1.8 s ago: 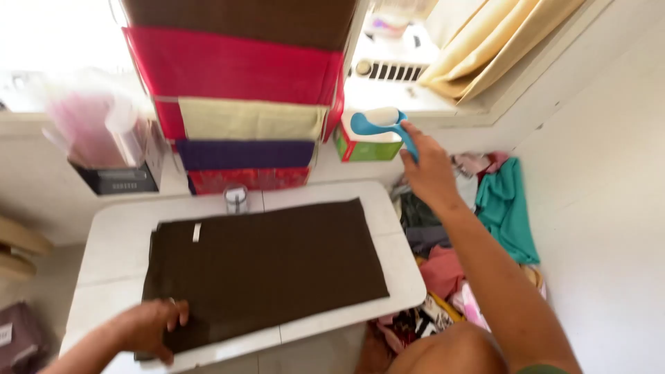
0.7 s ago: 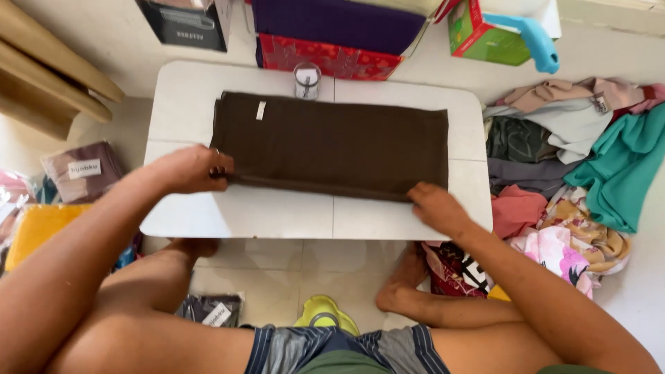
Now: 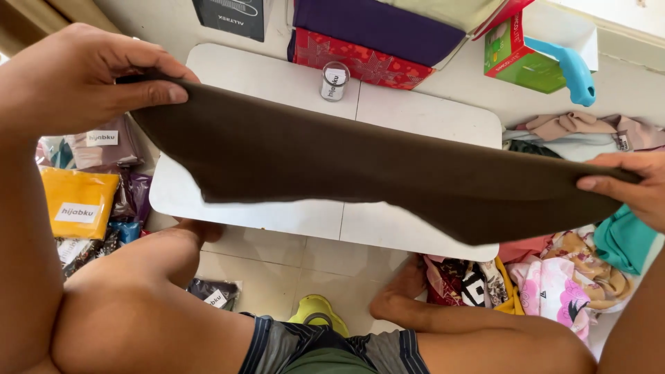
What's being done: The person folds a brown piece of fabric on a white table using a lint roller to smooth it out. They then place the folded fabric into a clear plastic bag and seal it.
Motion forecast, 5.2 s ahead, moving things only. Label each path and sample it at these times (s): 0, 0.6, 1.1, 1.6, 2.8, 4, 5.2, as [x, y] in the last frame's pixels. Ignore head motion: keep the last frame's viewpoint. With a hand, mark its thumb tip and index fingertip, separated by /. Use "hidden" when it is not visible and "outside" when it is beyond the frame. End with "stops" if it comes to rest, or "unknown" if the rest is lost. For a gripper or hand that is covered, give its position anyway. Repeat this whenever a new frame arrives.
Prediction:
dark brown fabric: [374, 166] [347, 169] [341, 164] [342, 161] [336, 169] stops
blue lint roller: [561, 60] [561, 60] [561, 60] [561, 60] [450, 184] [455, 136] [277, 192]
left hand: [172, 99]/[186, 90] [255, 98]/[257, 92] [259, 184]/[268, 121] [242, 193]/[260, 128] [288, 151]/[285, 114] [269, 190]/[261, 155] [233, 182]/[236, 167]
right hand: [586, 185]/[577, 171] [467, 136]/[467, 126] [418, 210]/[422, 155] [430, 236]/[421, 170] [467, 200]/[471, 182] [463, 163]/[468, 143] [300, 203]/[284, 192]

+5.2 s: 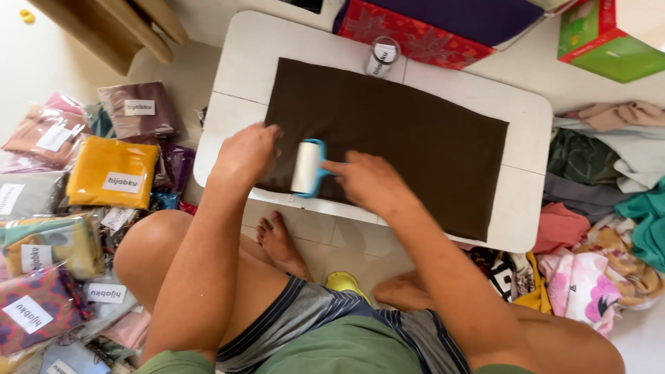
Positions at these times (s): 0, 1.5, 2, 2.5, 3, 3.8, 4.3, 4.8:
blue lint roller: [317, 168] [276, 97] [295, 82] [330, 95] [499, 135] [488, 154] [483, 205] [480, 225]
left hand: [273, 154]/[276, 139] [336, 209]/[335, 188] [333, 198]/[335, 167] [330, 184]/[329, 144] [329, 177]/[325, 144] [322, 148]/[303, 110] [304, 172]/[290, 112] [293, 174]/[282, 116]
right hand: [341, 182]/[325, 169] [296, 105]/[283, 90] [318, 86]/[303, 75] [354, 100]/[339, 86] [530, 138]/[513, 128] [512, 166]/[512, 160] [518, 213]/[510, 209] [515, 231]/[506, 224]

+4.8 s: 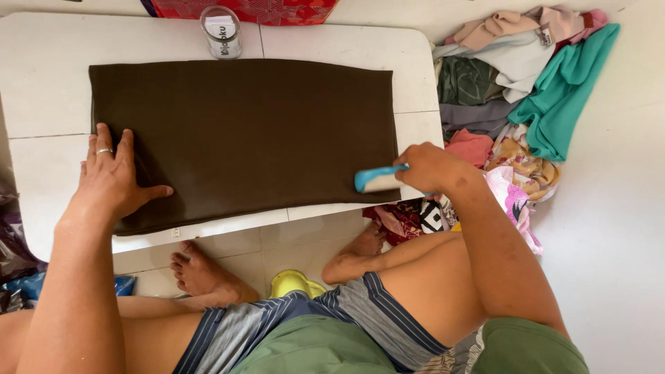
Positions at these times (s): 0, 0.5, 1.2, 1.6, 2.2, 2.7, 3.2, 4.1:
blue lint roller: [380, 178] [374, 194] [286, 135] [176, 154] [351, 141] [160, 188] [245, 189] [237, 123]
left hand: [166, 194]/[121, 133] [163, 193]/[118, 135] [148, 183]/[115, 141] [103, 197]/[79, 139] [117, 194]/[117, 174] [110, 165]/[99, 141] [132, 185]/[125, 156] [106, 178]/[88, 158]
right hand: [407, 176]/[401, 170] [399, 191]/[393, 183] [321, 137]/[300, 129] [221, 160]/[190, 148] [392, 146]/[365, 131] [199, 190]/[170, 182] [284, 196]/[255, 187] [274, 125]/[248, 116]

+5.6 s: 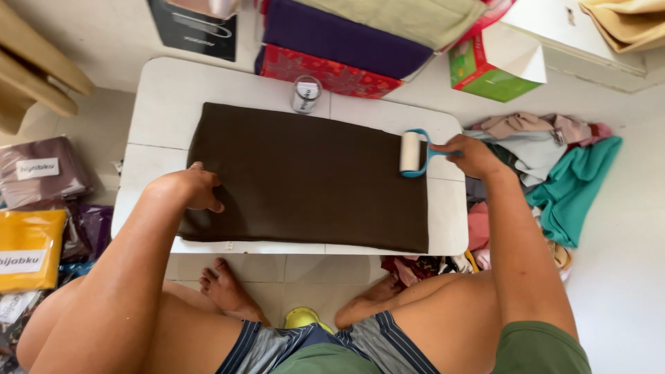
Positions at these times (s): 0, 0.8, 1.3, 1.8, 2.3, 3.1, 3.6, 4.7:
dark brown fabric: [310, 180] [310, 180] [310, 180] [324, 192] [326, 203] [323, 210] [317, 217] [325, 181]
blue lint roller: [420, 153] [513, 66] [542, 84] stops
left hand: [221, 213]/[212, 186] [235, 152]/[227, 130] [225, 129]/[240, 108] [228, 128]/[236, 115] [199, 164]/[204, 154] [215, 252]/[205, 237] [216, 199]/[222, 174] [216, 210]/[221, 159]
right hand: [445, 160]/[436, 152] [528, 91]/[544, 67] [422, 138]/[418, 125] [422, 157]/[421, 141] [444, 187]/[445, 180] [433, 261]/[429, 248] [420, 213]/[418, 199] [413, 210]/[411, 172]

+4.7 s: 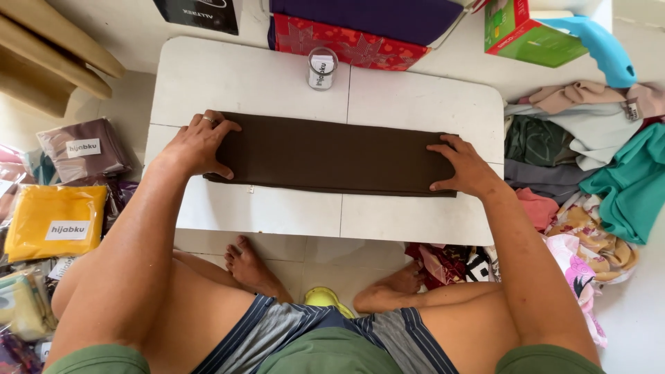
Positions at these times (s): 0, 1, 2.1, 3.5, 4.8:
blue lint roller: [587, 36] [477, 50] [451, 159] [438, 177] [310, 136]
left hand: [228, 181]/[233, 132] [244, 158]/[248, 138] [222, 176]/[222, 154] [214, 182]/[214, 181] [198, 147]/[195, 141]
right hand: [429, 190]/[429, 148] [511, 79]/[514, 44] [483, 169]/[470, 151] [472, 189]/[454, 169] [336, 138]/[328, 123]

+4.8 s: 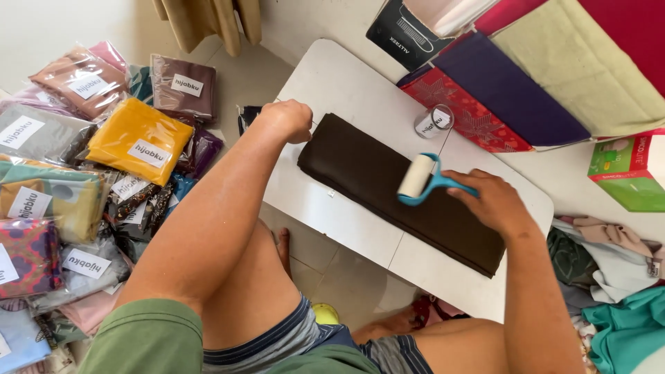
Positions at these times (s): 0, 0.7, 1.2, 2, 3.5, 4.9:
blue lint roller: [427, 180] [335, 134] [377, 157] [530, 244] [518, 242] [409, 205]
left hand: [308, 138]/[304, 131] [318, 134]/[325, 131] [327, 165]/[332, 149] [338, 160]/[331, 141] [314, 165]/[299, 161] [335, 138]/[326, 127]
right hand: [451, 192]/[444, 175] [355, 139]/[345, 123] [398, 174]/[391, 154] [552, 272]/[552, 248] [537, 262]/[538, 257] [437, 219]/[419, 204]

